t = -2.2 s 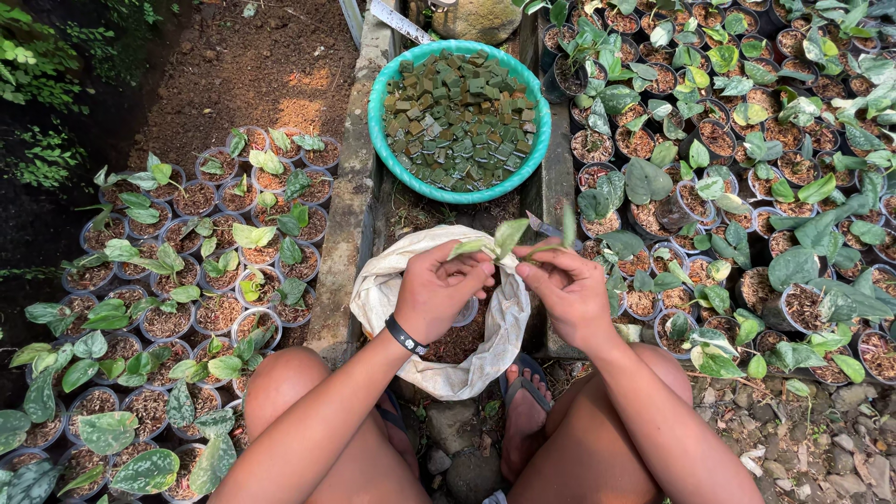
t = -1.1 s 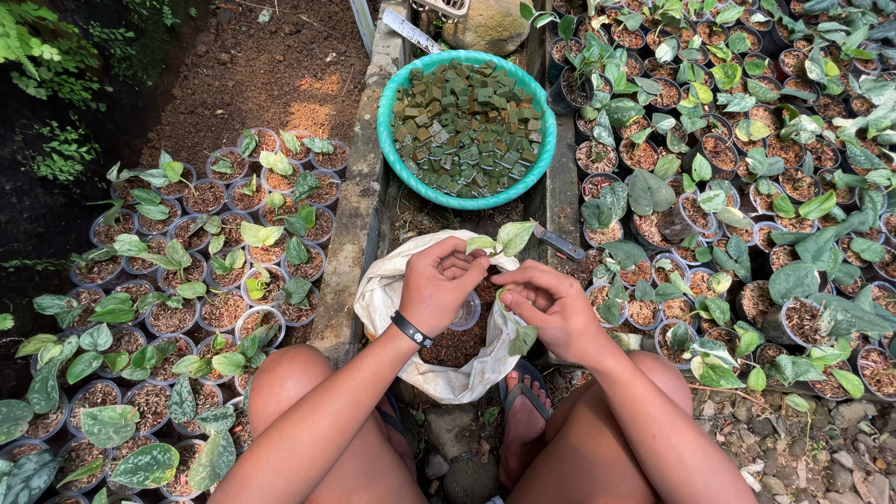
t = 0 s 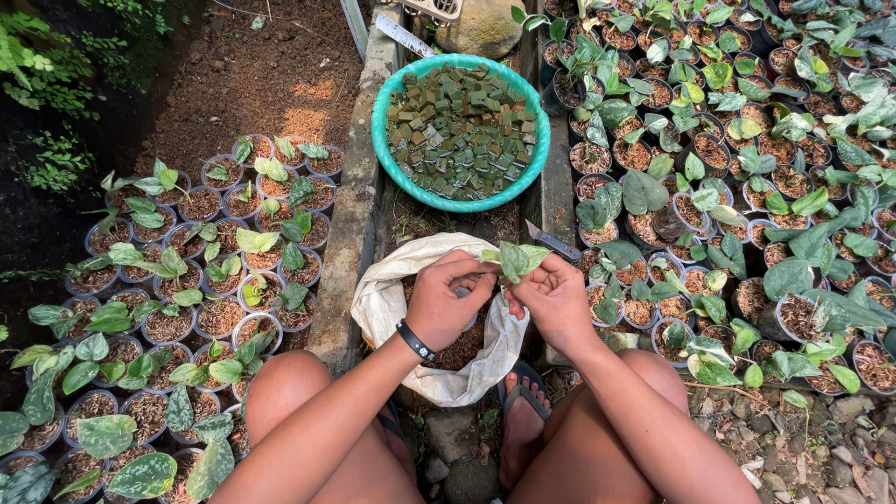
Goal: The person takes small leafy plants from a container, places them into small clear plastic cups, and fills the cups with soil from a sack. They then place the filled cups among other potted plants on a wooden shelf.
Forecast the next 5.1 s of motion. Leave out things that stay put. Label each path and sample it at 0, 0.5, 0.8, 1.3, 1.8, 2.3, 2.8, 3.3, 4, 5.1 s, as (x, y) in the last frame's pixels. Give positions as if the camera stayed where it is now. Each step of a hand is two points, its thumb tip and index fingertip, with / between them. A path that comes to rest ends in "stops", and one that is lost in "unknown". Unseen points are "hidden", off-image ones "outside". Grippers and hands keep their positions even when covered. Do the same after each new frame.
bunch of small leafy cuttings: (514, 262) (508, 270) (508, 257) (508, 279) (503, 280) (507, 287) (502, 271) (528, 288) (521, 280) (504, 270)
right hand: (514, 282)/(510, 272) (512, 284)/(513, 281) (510, 284)/(507, 282) (510, 295)/(507, 286) (515, 289)/(512, 276) (515, 292)/(509, 278) (559, 267)/(563, 261) (524, 268)/(517, 259) (516, 279)/(513, 266) (527, 281)/(518, 271)

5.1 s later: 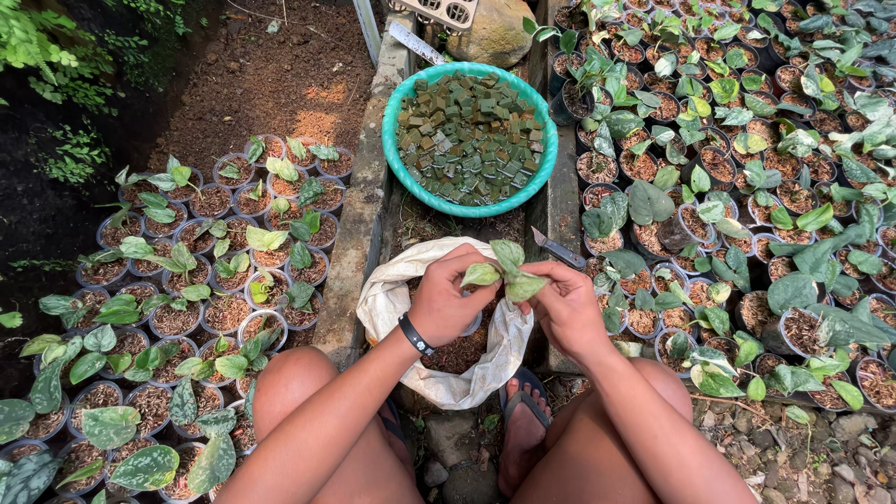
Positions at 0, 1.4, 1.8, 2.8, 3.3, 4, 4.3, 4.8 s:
right hand: (528, 285)/(518, 275) (513, 292)/(511, 279) (515, 292)/(514, 279) (510, 284)/(505, 279) (512, 285)/(506, 275) (521, 279)/(512, 275) (512, 285)/(508, 272) (515, 284)/(509, 274)

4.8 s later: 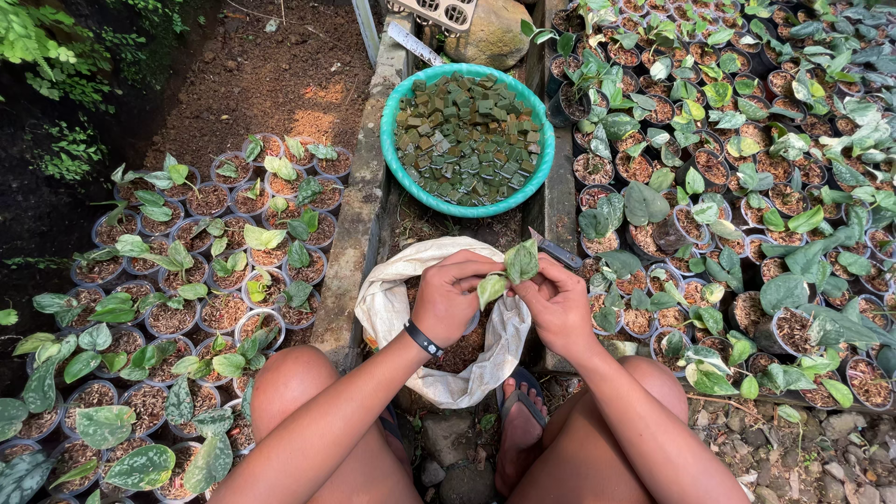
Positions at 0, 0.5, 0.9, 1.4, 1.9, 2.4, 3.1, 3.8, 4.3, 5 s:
bunch of small leafy cuttings: (511, 270) (513, 272) (515, 264) (508, 261) (499, 250) (495, 287) (492, 303) (490, 293) (486, 291) (477, 287)
left hand: (495, 287)/(503, 267) (499, 289)/(502, 273) (499, 285)/(501, 275) (500, 284)/(500, 276) (496, 277)/(500, 271) (498, 336)/(502, 258) (488, 326)/(502, 279) (473, 313)/(494, 291) (473, 310)/(494, 289) (465, 302)/(479, 283)
right hand: (515, 285)/(509, 275) (519, 292)/(513, 284) (517, 287)/(513, 279) (515, 284)/(510, 279) (514, 279)/(511, 268) (520, 304)/(511, 300) (517, 307)/(509, 306) (515, 304)/(505, 303) (524, 282)/(499, 285) (465, 354)/(454, 341)

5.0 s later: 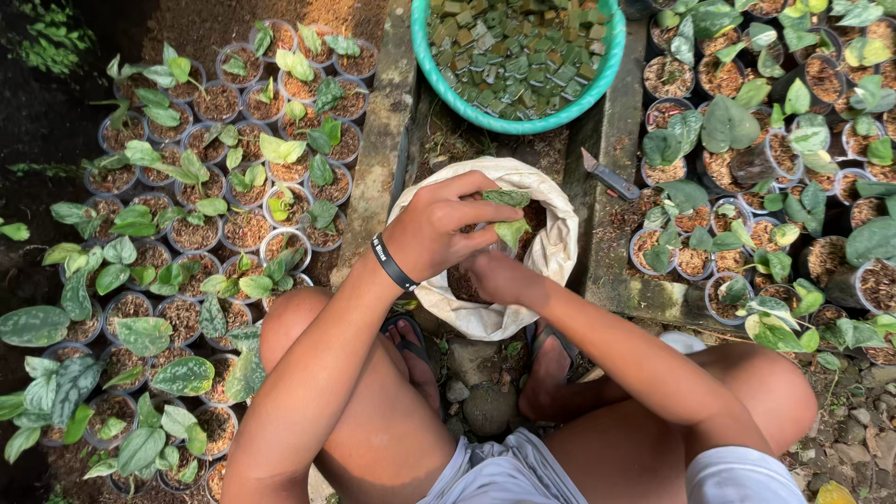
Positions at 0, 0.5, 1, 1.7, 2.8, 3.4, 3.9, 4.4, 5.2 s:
bunch of small leafy cuttings: (510, 216) (511, 222) (510, 220) (516, 221) (512, 214) (481, 243) (475, 227) (480, 228) (479, 236)
left hand: (493, 232)/(514, 211) (493, 241)/(518, 219) (495, 238)/(516, 218) (502, 239)/(524, 218) (498, 233)/(518, 212) (477, 251)/(485, 238) (470, 232)/(475, 219) (475, 237)/(481, 224) (475, 238)/(479, 227)
right hand: (478, 275)/(467, 260) (474, 303)/(448, 278) (464, 303)/(446, 289) (471, 253)/(467, 228) (495, 256)/(487, 233) (508, 247)/(504, 237) (488, 299)/(473, 280) (472, 321)/(452, 283) (460, 330)/(458, 296)

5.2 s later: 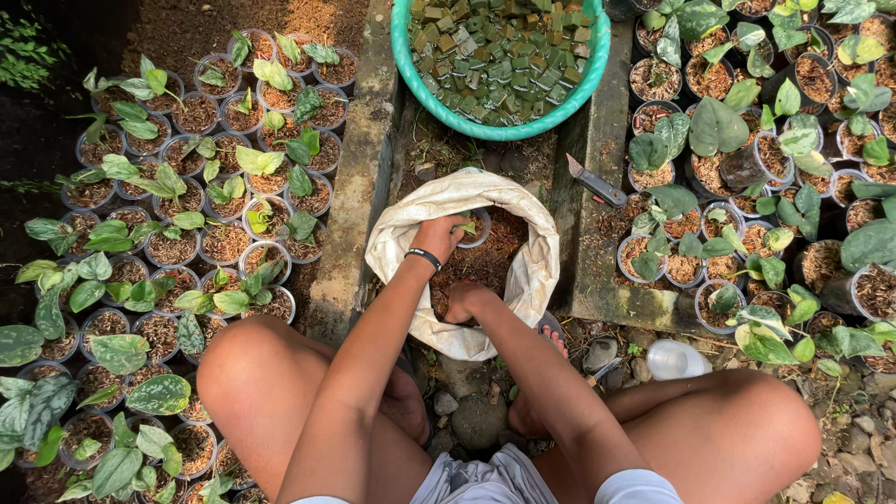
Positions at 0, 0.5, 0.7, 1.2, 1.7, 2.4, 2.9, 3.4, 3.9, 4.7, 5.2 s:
right hand: (449, 321)/(448, 287) (453, 320)/(446, 291) (455, 322)/(445, 297) (475, 253)/(476, 250) (488, 246)/(500, 213) (474, 257)/(480, 212) (466, 268)/(465, 238) (454, 318)/(456, 280) (462, 316)/(460, 297) (466, 320)/(455, 295) (495, 232)/(488, 211)

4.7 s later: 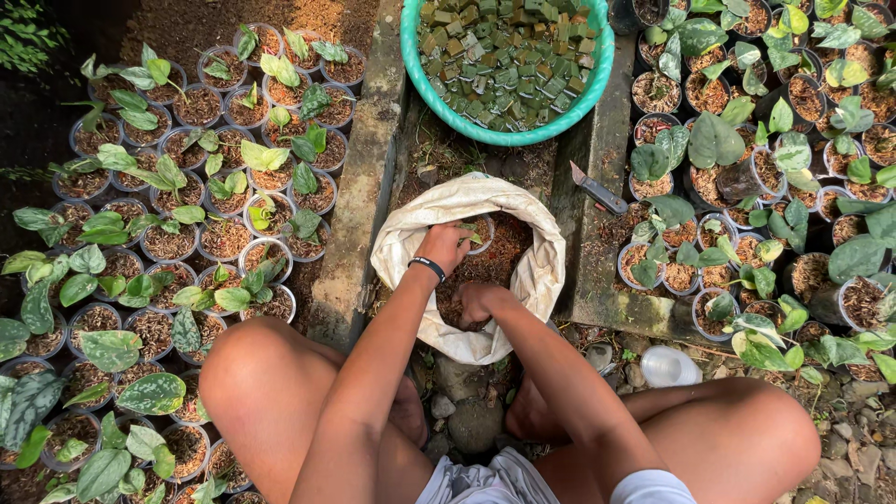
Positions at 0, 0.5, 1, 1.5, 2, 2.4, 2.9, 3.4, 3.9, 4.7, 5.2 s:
left hand: (468, 242)/(472, 230) (467, 243)/(472, 232) (466, 245)/(471, 234) (465, 245)/(470, 234) (466, 243)/(471, 231) (465, 238)/(468, 228) (465, 236)/(468, 226) (466, 239)/(469, 229) (471, 246)/(468, 220) (449, 235)/(444, 219) (457, 229)/(456, 218)
right hand: (466, 325)/(455, 300) (501, 240)/(494, 218) (484, 229)/(485, 214) (493, 262)/(483, 218) (492, 246)/(478, 215) (485, 273)/(480, 232) (478, 267)/(471, 252) (487, 261)/(481, 219) (489, 226)/(486, 213) (494, 271)/(495, 256) (496, 296)/(495, 273)

